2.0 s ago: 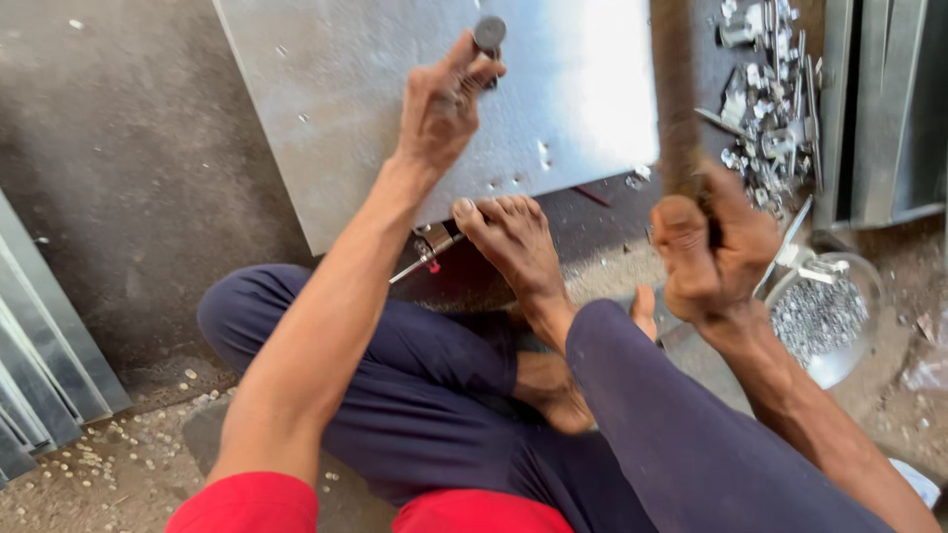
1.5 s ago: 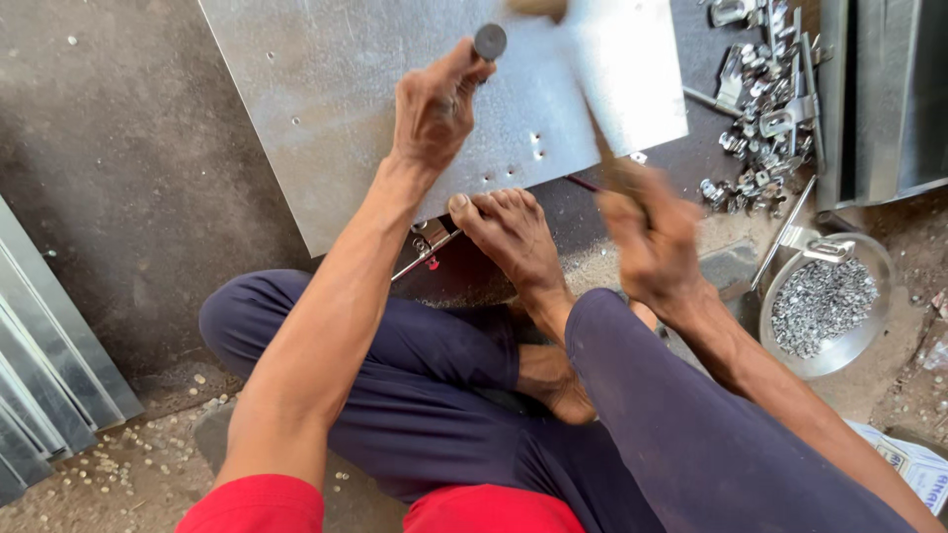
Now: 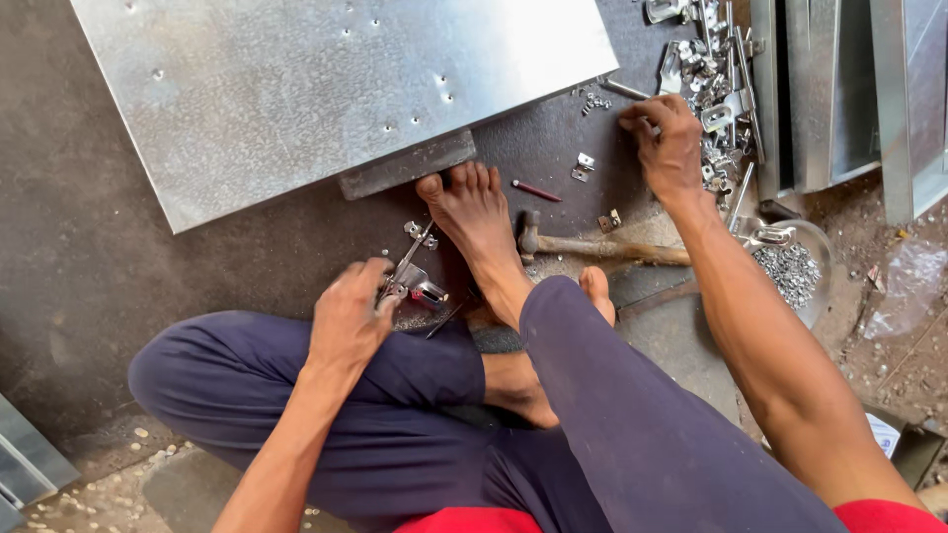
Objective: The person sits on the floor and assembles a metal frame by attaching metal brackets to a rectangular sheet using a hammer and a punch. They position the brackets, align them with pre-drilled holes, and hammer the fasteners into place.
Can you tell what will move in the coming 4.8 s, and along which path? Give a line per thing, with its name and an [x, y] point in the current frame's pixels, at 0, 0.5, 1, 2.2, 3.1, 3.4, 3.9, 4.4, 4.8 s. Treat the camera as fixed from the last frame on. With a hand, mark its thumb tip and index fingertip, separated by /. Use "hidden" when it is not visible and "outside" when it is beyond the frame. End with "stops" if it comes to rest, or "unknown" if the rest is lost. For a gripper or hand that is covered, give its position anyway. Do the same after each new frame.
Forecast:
sliding bolt latch with rod: [410, 269] [400, 260] [388, 247] [374, 261] stops
small shiny U-shaped bracket: hidden hidden hidden [422, 223] [441, 214] [442, 226] [447, 218] [415, 122] [402, 123]
left hand: [397, 303]/[388, 267] [383, 284]/[374, 246] [364, 265]/[365, 246] [431, 236]/[424, 216] [436, 239]/[434, 214] [430, 243]/[434, 216] [431, 235]/[439, 206] [397, 120]/[388, 112] [402, 181]/[401, 180]
right hand: [636, 122]/[630, 114] [537, 149]/[546, 123] [432, 185]/[469, 149] [443, 225]/[441, 216] [461, 209]/[455, 197] [455, 217]/[450, 209] [459, 209]/[458, 199] [433, 113]/[433, 100] [425, 158]/[399, 106]

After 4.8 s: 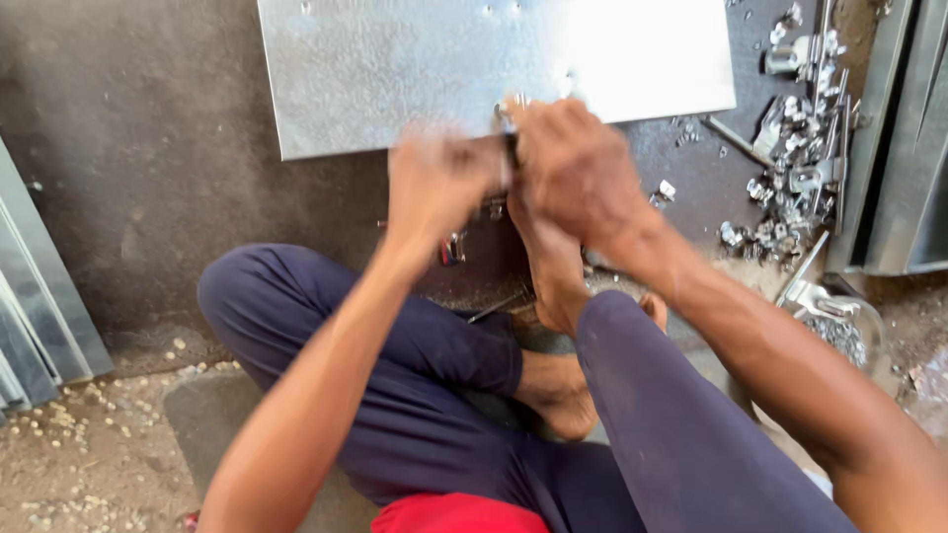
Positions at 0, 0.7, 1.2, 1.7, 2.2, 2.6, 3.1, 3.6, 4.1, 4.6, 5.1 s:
rectangular sheet-metal tray: [496, 62] outside outside outside [420, 21] [417, 38] [420, 48] [423, 50] [428, 41] [445, 8] outside
wooden-handled hammer: [697, 298] [697, 298] [697, 298] [697, 298] [646, 278] [617, 266] [533, 170] [522, 157] [733, 249] outside [587, 126]
grey steel anvil block: [496, 152] [496, 152] [496, 152] [488, 67] [494, 95] [499, 113] stops
left hand: [489, 167]/[487, 166] [538, 83]/[577, 88] [433, 9]/[461, 9] outside [462, 150]/[464, 150] [452, 134]/[448, 128] [448, 129]/[449, 119] [453, 133]/[452, 117] [449, 139]/[453, 128] [439, 103]/[442, 112] [479, 111]/[459, 90]
right hand: [519, 148]/[511, 95] outside [497, 117]/[509, 74] [464, 38]/[508, 14] [586, 97]/[586, 104] [661, 286]/[677, 258] [588, 231]/[587, 235] [466, 234]/[439, 212] [465, 243]/[436, 221] [562, 114]/[610, 83] [607, 200]/[601, 218]

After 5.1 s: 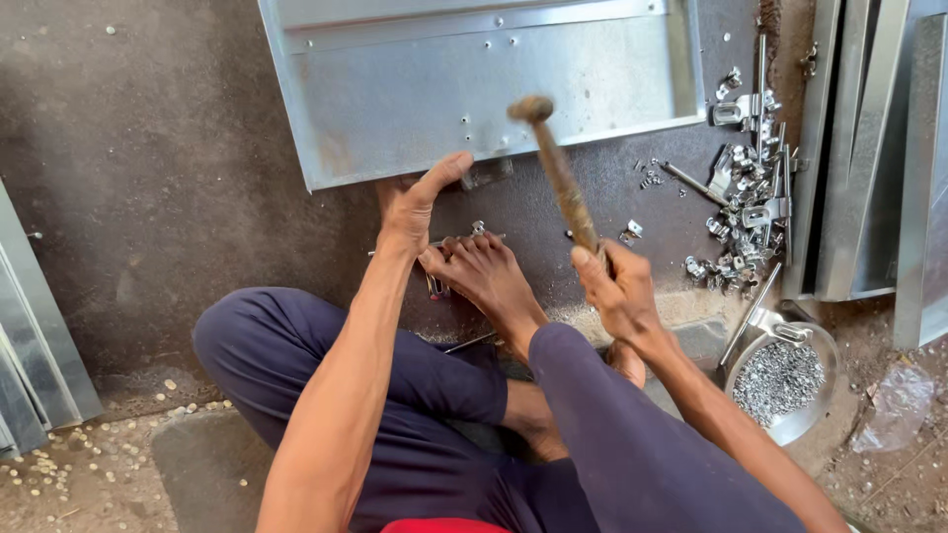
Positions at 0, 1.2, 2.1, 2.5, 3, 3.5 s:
rectangular sheet-metal tray: [486, 71] [493, 72] [497, 46] stops
wooden-handled hammer: [564, 185] [587, 255] [595, 285] stops
small metal catch bracket: hidden hidden [591, 203] [599, 205] [602, 202] [607, 215]
left hand: [468, 164]/[449, 142] [470, 165]/[450, 164] [590, 209]/[591, 189] [596, 215]/[595, 210] stops
right hand: [586, 244]/[580, 259] [584, 296]/[602, 299] [700, 198]/[702, 196] [686, 193]/[687, 185] [643, 214]/[640, 205] [620, 217]/[621, 206]

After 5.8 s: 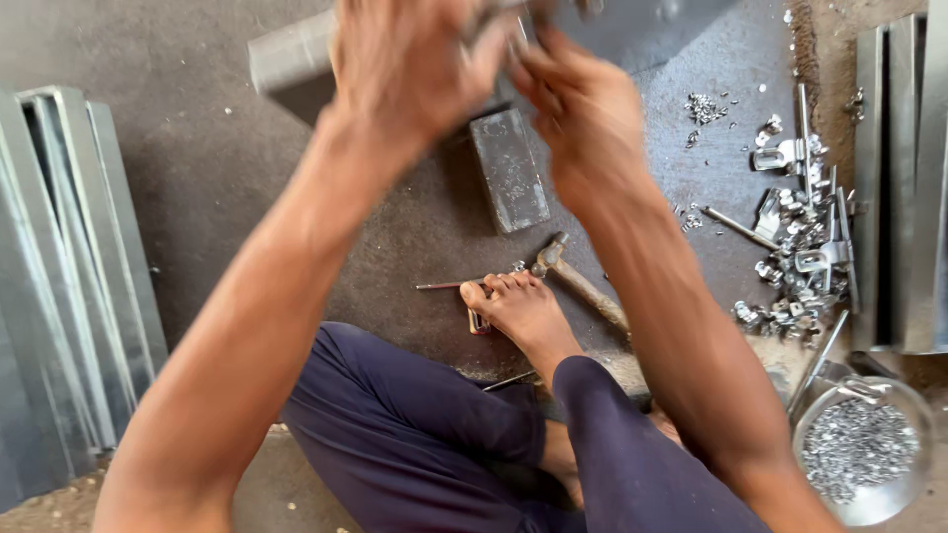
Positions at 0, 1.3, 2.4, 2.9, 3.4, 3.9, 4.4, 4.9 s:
rectangular sheet-metal tray: [578, 30] [491, 144] [517, 150] [516, 154] [513, 141] [534, 86] [515, 91] [510, 111]
wooden-handled hammer: [588, 290] [588, 290] [526, 208] [576, 228] [630, 261] [679, 285] stops
grey steel anvil block: [510, 170] hidden hidden hidden hidden [538, 170] [478, 214] [478, 214]
left hand: [501, 31]/[484, 2] [488, 223]/[486, 216] [482, 225]/[472, 206] [478, 224]/[476, 208] [482, 227]/[486, 219] [464, 126]/[480, 130] [470, 162]/[472, 170] [331, 139]/[311, 142]
right hand: [545, 51]/[538, 39] [563, 206]/[581, 198] [566, 264]/[575, 262] [591, 280]/[600, 279] [653, 311]/[665, 316] [511, 189]/[533, 162] [492, 196]/[501, 180] [563, 223]/[568, 191]

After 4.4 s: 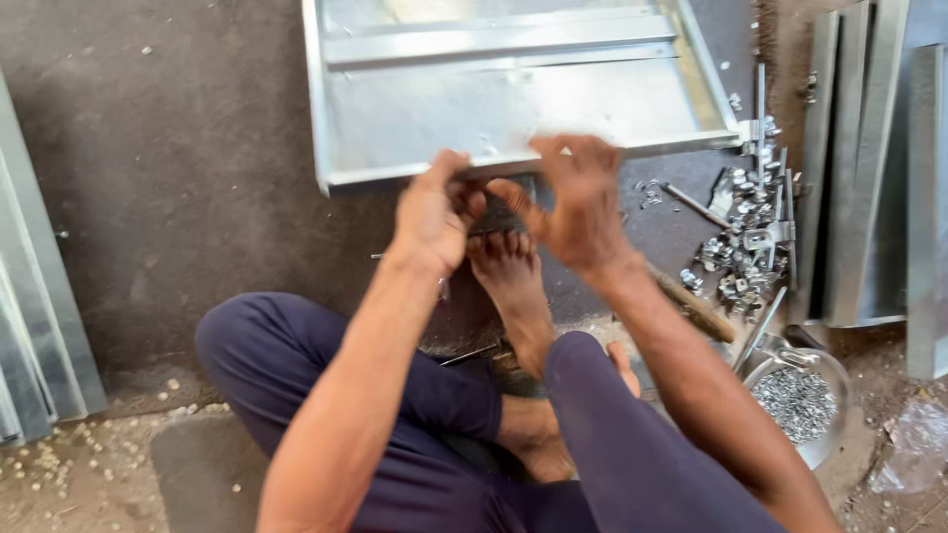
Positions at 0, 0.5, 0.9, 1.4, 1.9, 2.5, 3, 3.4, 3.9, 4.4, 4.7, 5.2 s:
rectangular sheet-metal tray: [515, 77] [508, 99] [504, 102] [497, 108] [497, 91] [529, 58] [527, 50] [545, 66] [532, 90] [506, 149] stops
wooden-handled hammer: [684, 301] [684, 301] [650, 275] [673, 239] [647, 238] [626, 237] [666, 286] stops
sliding bolt latch with rod: [441, 284] [441, 284] [441, 284] [441, 284] [441, 284] [441, 284] [441, 284] [410, 242] [350, 256] [475, 164] [500, 139] [532, 148]
small shiny U-shaped bracket: hidden hidden hidden hidden hidden hidden outside [423, 15] [432, 71] [421, 166] stops
small metal catch bracket: hidden hidden hidden hidden hidden hidden hidden outside [407, 34] [405, 118] stops
left hand: [461, 152]/[462, 161] [304, 120]/[277, 119] [400, 158]/[372, 157] [385, 147]/[360, 135] [384, 146]/[358, 131] [480, 212]/[461, 171] outside/[395, 1] [467, 242]/[469, 220] [369, 248]/[377, 225] [525, 170]/[544, 159] [543, 171]/[550, 152] [581, 166]/[591, 168]
right hand: [490, 194]/[501, 177] [558, 223]/[565, 190] [664, 313]/[678, 312] [471, 242]/[463, 228] [473, 234]/[470, 226] [648, 277]/[671, 277] [550, 281]/[519, 219] [609, 143]/[595, 167] [576, 191]/[570, 197] [738, 120]/[744, 102] [702, 106]/[710, 102] [669, 117]/[675, 118]

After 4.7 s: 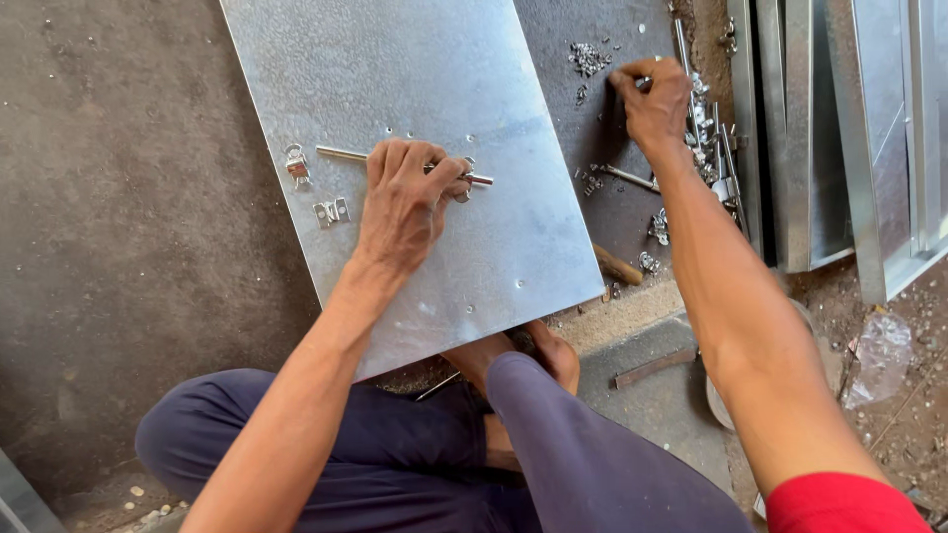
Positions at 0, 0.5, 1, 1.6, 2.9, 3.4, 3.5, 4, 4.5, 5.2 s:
rectangular sheet-metal tray: [407, 148] [407, 148] [407, 148] [407, 148] [407, 148] [407, 148] [407, 148] [401, 189] [488, 112] [393, 168]
sliding bolt latch with rod: [406, 166] [448, 166] [399, 142] [362, 138] [367, 129] [366, 123] [365, 129] [451, 126] [553, 227] [479, 266]
left hand: [461, 188]/[462, 168] [499, 176]/[511, 175] [455, 133]/[460, 135] [384, 127]/[378, 117] [379, 126]/[377, 111] [379, 122]/[379, 107] [340, 141]/[309, 99] [387, 279]/[329, 90] [391, 315]/[427, 242] [339, 220]/[365, 189]
right hand: [619, 74]/[627, 68] [589, 92]/[594, 90] [596, 103]/[598, 105] [391, 105]/[392, 98] [398, 133]/[404, 103] [386, 128]/[404, 99] [393, 130]/[389, 103] [458, 87]/[457, 41] [588, 167]/[507, 136] [466, 198]/[414, 196]

